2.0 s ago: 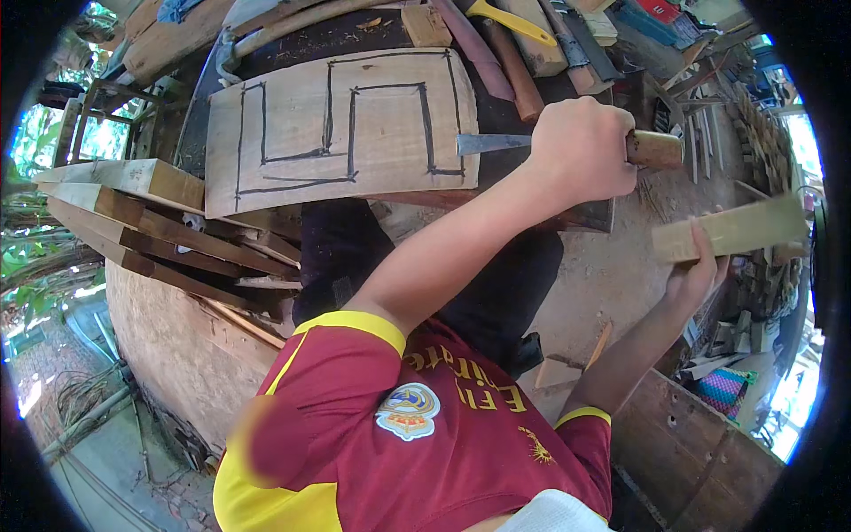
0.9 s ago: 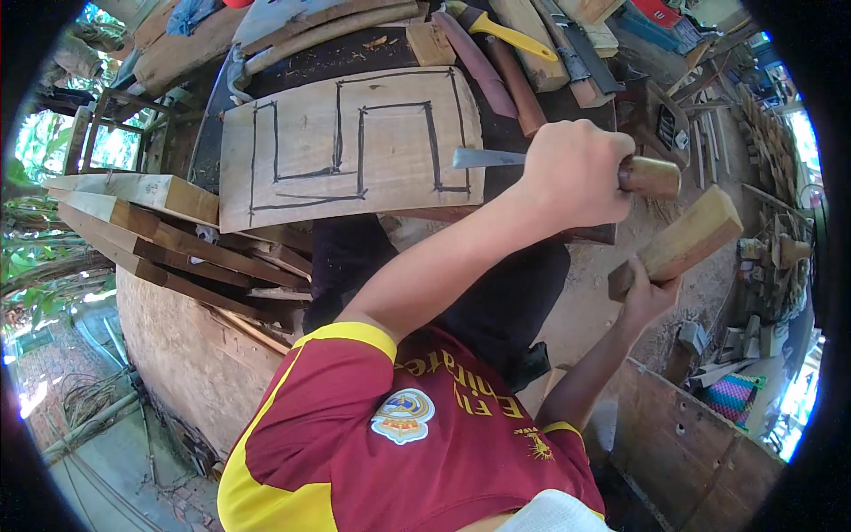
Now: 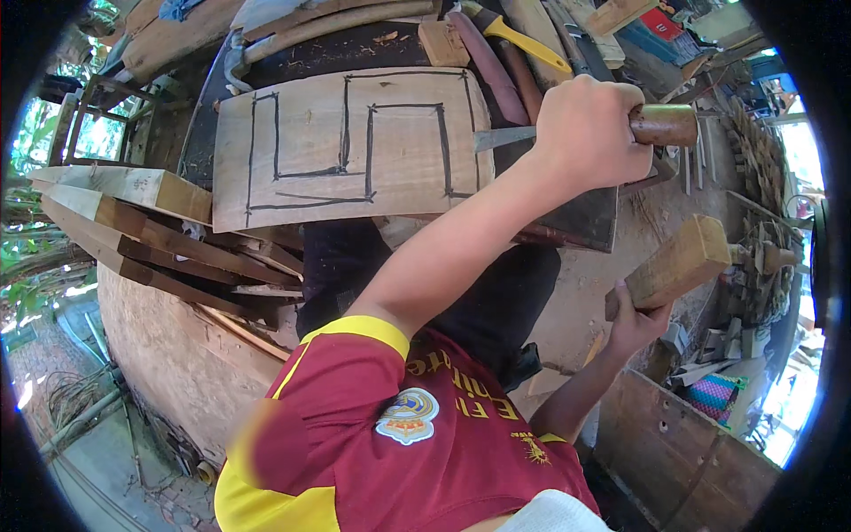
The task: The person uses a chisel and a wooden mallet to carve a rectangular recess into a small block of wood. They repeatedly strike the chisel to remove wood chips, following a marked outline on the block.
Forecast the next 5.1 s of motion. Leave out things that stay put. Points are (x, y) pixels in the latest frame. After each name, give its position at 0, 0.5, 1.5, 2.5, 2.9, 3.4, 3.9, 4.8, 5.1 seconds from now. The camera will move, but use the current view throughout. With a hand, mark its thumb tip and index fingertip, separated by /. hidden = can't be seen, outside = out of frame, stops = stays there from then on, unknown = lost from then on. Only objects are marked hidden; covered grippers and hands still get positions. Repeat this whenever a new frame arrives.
chisel with wooden handle: (646, 125) (641, 108) (655, 123) (655, 133) (658, 139) (655, 140) (653, 146) (617, 223) (418, 242)
wooden block mallet: (672, 269) (741, 273) (750, 206) (728, 209) (733, 224) (725, 238) (741, 233) (687, 273) (593, 293)
left hand: (637, 139)/(626, 122) (635, 123)/(623, 107) (636, 141)/(631, 124) (634, 153)/(625, 138) (635, 160)/(628, 141) (635, 157)/(625, 141) (632, 165)/(624, 148) (583, 228)/(585, 213) (407, 249)/(413, 228)
right hand: (622, 282)/(658, 275) (709, 242)/(747, 248) (723, 195)/(751, 196) (693, 200)/(714, 195) (706, 209)/(724, 207) (730, 235)/(728, 200) (700, 216)/(730, 206) (653, 262)/(675, 265) (559, 309)/(585, 308)

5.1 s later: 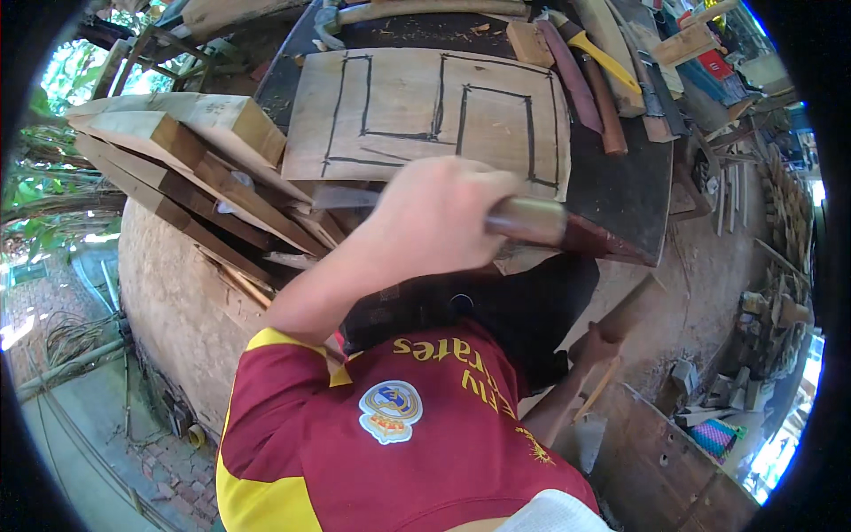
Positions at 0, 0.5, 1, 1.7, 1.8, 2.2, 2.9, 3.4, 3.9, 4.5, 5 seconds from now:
chisel with wooden handle: (503, 217) (391, 183) (371, 210) (322, 190) (320, 188) (362, 144) (541, 57) (541, 60) (563, 69) (681, 132) (721, 195)
wooden block mallet: (625, 313) (613, 291) (606, 296) (607, 297) (606, 298) (595, 295) (594, 300) (593, 301) (596, 301) (752, 306) (755, 322)
left hand: (490, 222)/(500, 202) (372, 189)/(390, 156) (353, 213)/(372, 179) (324, 182)/(323, 159) (319, 182)/(320, 161) (444, 137)/(418, 132) (588, 79)/(572, 73) (587, 71)/(571, 79) (614, 91)/(597, 88) (692, 146)/(681, 139) (694, 201)/(685, 188)
right hand: (592, 323)/(615, 326) (581, 306)/(607, 307) (577, 309)/(603, 312) (576, 310)/(600, 312) (577, 313)/(599, 314) (575, 310)/(597, 303) (573, 311)/(595, 310) (571, 311)/(593, 310) (573, 311)/(594, 314) (736, 280)/(752, 288) (730, 297)/(762, 300)

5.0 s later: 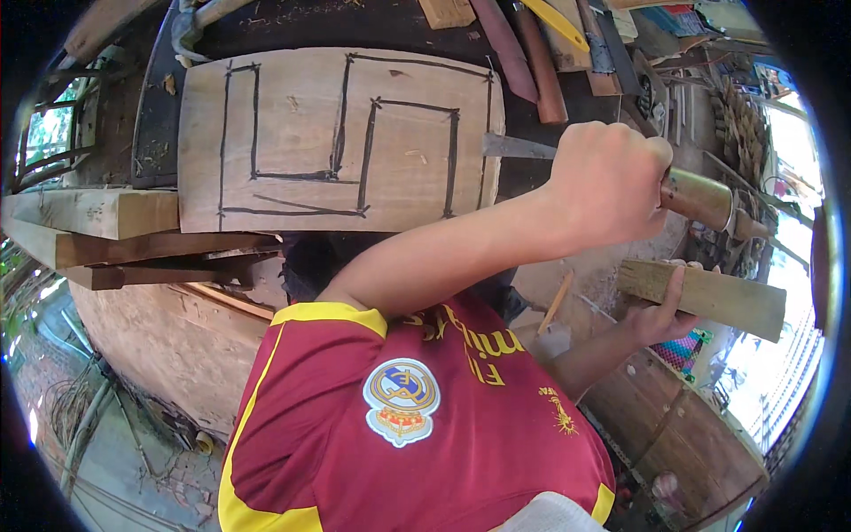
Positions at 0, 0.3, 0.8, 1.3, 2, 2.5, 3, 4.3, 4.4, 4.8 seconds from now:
chisel with wooden handle: (679, 190) (678, 192) (677, 198) (667, 182) (652, 183) (652, 172) (648, 168) (649, 171) (648, 171) (649, 163)
wooden block mallet: (705, 295) (711, 288) (701, 282) (700, 275) (709, 272) (712, 230) (706, 244) (675, 251) stops
left hand: (645, 190)/(636, 177) (643, 197)/(636, 178) (643, 205)/(637, 182) (636, 186)/(629, 175) (630, 188)/(619, 176) (633, 180)/(626, 166) (630, 174)/(622, 157) (636, 176)/(626, 163) (635, 176)/(626, 163) (635, 171)/(626, 155)
right hand: (678, 268)/(714, 271) (683, 260)/(720, 261) (669, 259)/(709, 254) (671, 253)/(708, 246) (680, 252)/(719, 250) (671, 243)/(705, 247) (681, 238)/(703, 238) (636, 248)/(675, 249) stops

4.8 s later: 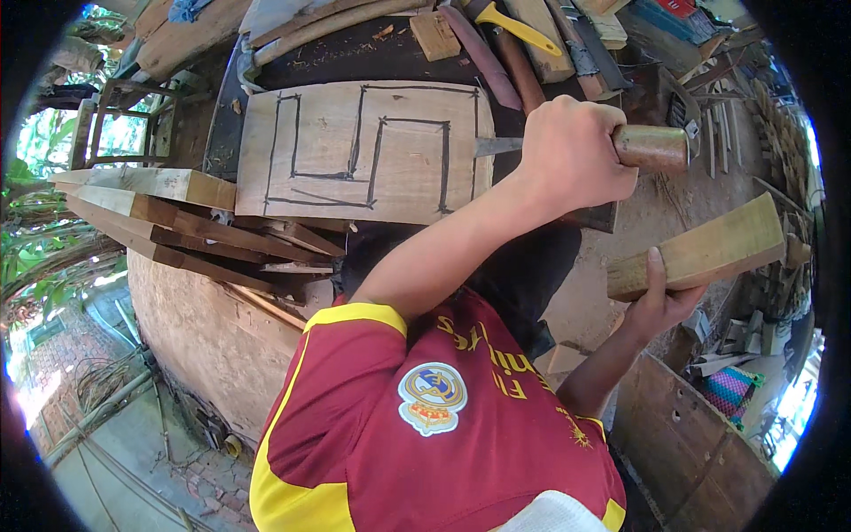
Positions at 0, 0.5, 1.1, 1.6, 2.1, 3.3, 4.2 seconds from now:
wooden block mallet: (699, 253) (699, 250) (698, 246) (698, 246) (731, 189) (741, 274) (738, 226)
right hand: (658, 252)/(700, 251) (657, 249)/(700, 249) (656, 247)/(699, 246) (656, 251)/(699, 250) (700, 226)/(736, 227) (729, 249)/(767, 260) (705, 220)/(736, 221)

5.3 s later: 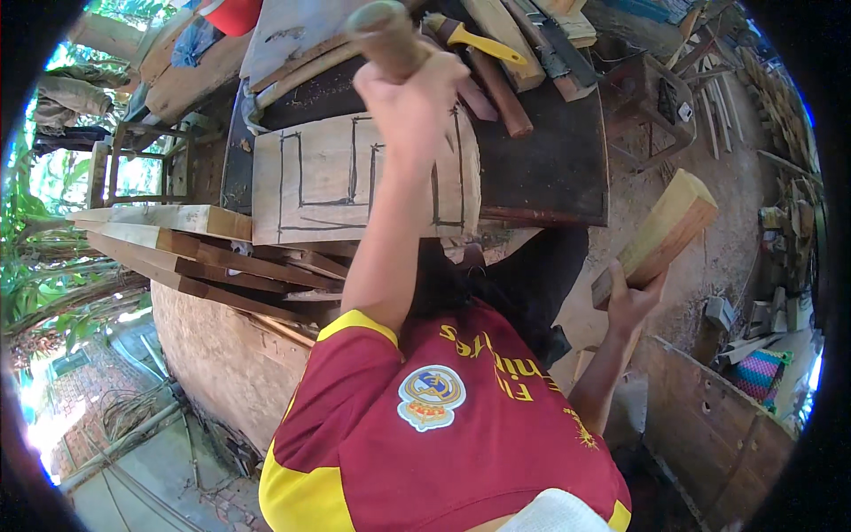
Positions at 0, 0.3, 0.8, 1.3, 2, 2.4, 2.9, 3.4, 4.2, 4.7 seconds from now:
chisel with wooden handle: (396, 53) (383, 71) (398, 72) (582, 106) (606, 116) (595, 97) (601, 99) (608, 105) (607, 112) (603, 111)
wooden block mallet: (658, 237) (642, 240) (635, 239) (684, 226) (674, 231) (748, 227) (736, 188) (740, 203) (683, 142) (687, 158)
left hand: (460, 63)/(452, 75) (442, 69)/(426, 84) (461, 75)/(448, 87) (581, 118)/(567, 105) (590, 135)/(575, 124) (585, 113)/(568, 104) (586, 119)/(571, 111) (588, 123)/(578, 116) stops
right hand: (615, 259)/(657, 244) (598, 265)/(639, 248) (594, 265)/(631, 247) (636, 247)/(683, 231) (629, 254)/(675, 236) (728, 203)/(772, 208) (719, 171)/(755, 167) (699, 187)/(725, 180) (650, 189)/(690, 169) (645, 186)/(680, 172)

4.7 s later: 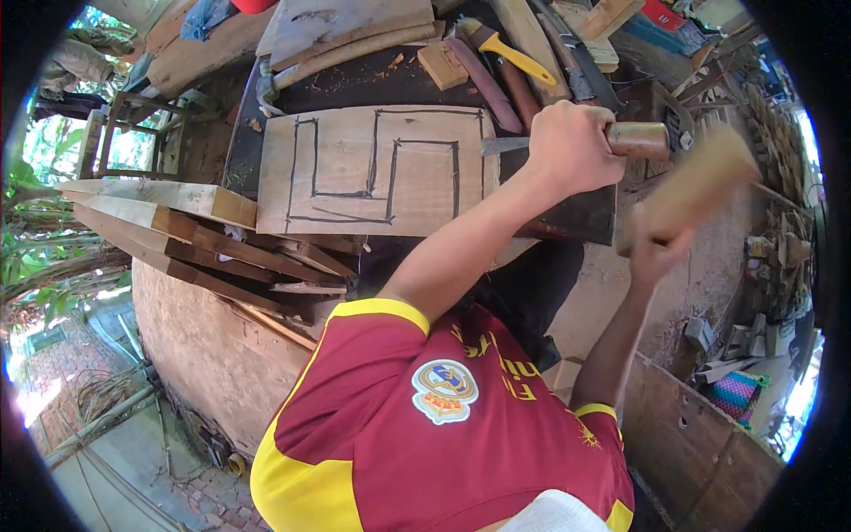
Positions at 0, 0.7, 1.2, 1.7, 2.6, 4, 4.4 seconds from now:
chisel with wooden handle: (624, 138) (445, 10) (438, 36) (439, 42) (458, 51) (636, 128) (628, 111)
wooden block mallet: (691, 189) (688, 293) (682, 293) (680, 288) (678, 288) (690, 269) (692, 268)
left hand: (605, 150)/(600, 141) (501, 37)/(492, 43) (492, 49)/(479, 62) (492, 52)/(478, 66) (505, 63)/(497, 72) (615, 141)/(605, 132) (611, 125)/(600, 116)
right hand: (649, 210)/(683, 201) (653, 293)/(685, 291) (650, 294)/(680, 293) (643, 291)/(673, 289) (642, 291)/(672, 289) (652, 278)/(691, 268) (657, 276)/(690, 266)

